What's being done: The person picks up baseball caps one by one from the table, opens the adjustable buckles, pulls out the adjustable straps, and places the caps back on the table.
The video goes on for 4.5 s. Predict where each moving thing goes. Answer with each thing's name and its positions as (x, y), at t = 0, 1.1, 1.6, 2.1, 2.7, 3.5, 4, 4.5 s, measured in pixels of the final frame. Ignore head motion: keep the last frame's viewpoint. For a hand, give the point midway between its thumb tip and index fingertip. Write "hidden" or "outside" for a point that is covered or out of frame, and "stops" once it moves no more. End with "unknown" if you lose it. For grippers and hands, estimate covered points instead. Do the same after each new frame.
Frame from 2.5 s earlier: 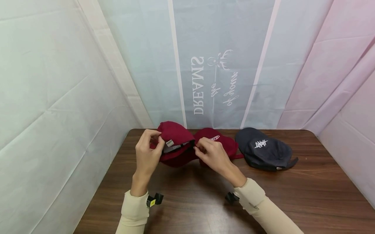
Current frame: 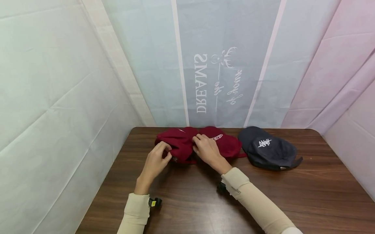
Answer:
left hand: (172, 153) (173, 161) (176, 158) (183, 155) (193, 154) (209, 155) (213, 158) (212, 160)
right hand: (196, 145) (197, 150) (198, 150) (202, 149) (220, 147) (244, 147) (244, 151) (241, 152)

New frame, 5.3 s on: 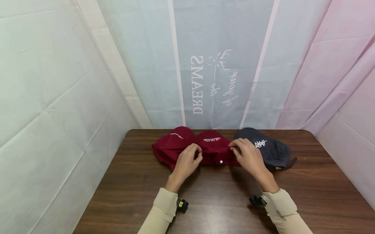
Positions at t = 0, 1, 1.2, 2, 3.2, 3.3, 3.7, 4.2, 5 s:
maroon cap with COLORADO lettering: (214, 148) (215, 151) (214, 151) (216, 149) (218, 149) (218, 149) (216, 145) (214, 141) (214, 169)
right hand: (234, 149) (232, 142) (232, 141) (232, 137) (234, 137) (234, 137) (233, 140) (219, 154) (228, 150)

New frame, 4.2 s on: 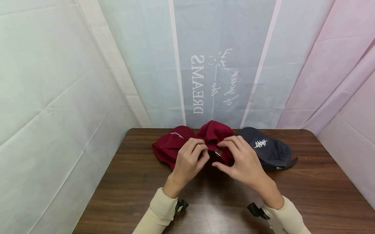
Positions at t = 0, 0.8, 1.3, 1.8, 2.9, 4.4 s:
maroon cap with COLORADO lettering: (215, 143) (215, 170) (215, 169) (216, 177) (216, 182) (215, 182)
left hand: (208, 150) (208, 151) (211, 154) (220, 156) (217, 155) (216, 160)
right hand: (219, 155) (229, 150) (228, 153) (226, 156) (223, 157) (226, 157)

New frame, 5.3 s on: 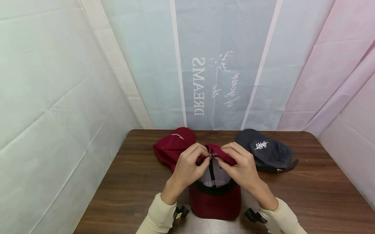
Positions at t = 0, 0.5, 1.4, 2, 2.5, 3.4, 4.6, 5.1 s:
maroon cap with COLORADO lettering: (215, 181) (214, 183) (214, 185) (213, 187) (213, 187) stops

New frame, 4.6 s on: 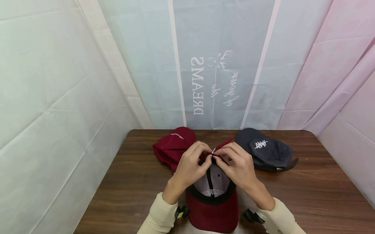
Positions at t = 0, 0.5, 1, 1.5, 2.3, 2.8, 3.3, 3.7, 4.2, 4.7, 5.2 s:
left hand: (213, 155) (210, 158) (208, 158) (204, 158) (202, 158) (201, 158) (199, 157) (199, 157) (199, 156) (202, 158) (207, 162)
right hand: (218, 156) (218, 155) (219, 156) (221, 155) (224, 154) (226, 152) (228, 152) (230, 150) (232, 148) stops

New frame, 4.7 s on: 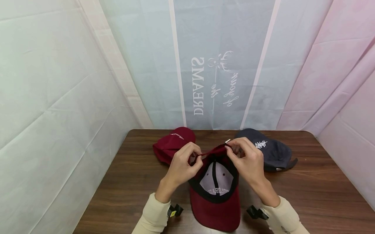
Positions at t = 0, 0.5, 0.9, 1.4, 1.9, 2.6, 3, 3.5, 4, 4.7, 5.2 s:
maroon cap with COLORADO lettering: (215, 186) (216, 186) (216, 186) (215, 186) (213, 188) (207, 180) (203, 172) (200, 165) (204, 162) (209, 146) (211, 137)
left hand: (202, 158) (207, 162) (207, 160) (215, 157) (210, 155) (199, 145) (196, 138) (193, 135) (194, 135) (194, 135) (198, 139)
right hand: (231, 147) (231, 146) (229, 147) (226, 150) (221, 154) (219, 158) (219, 162) (221, 165) (227, 163) (234, 151) (236, 144)

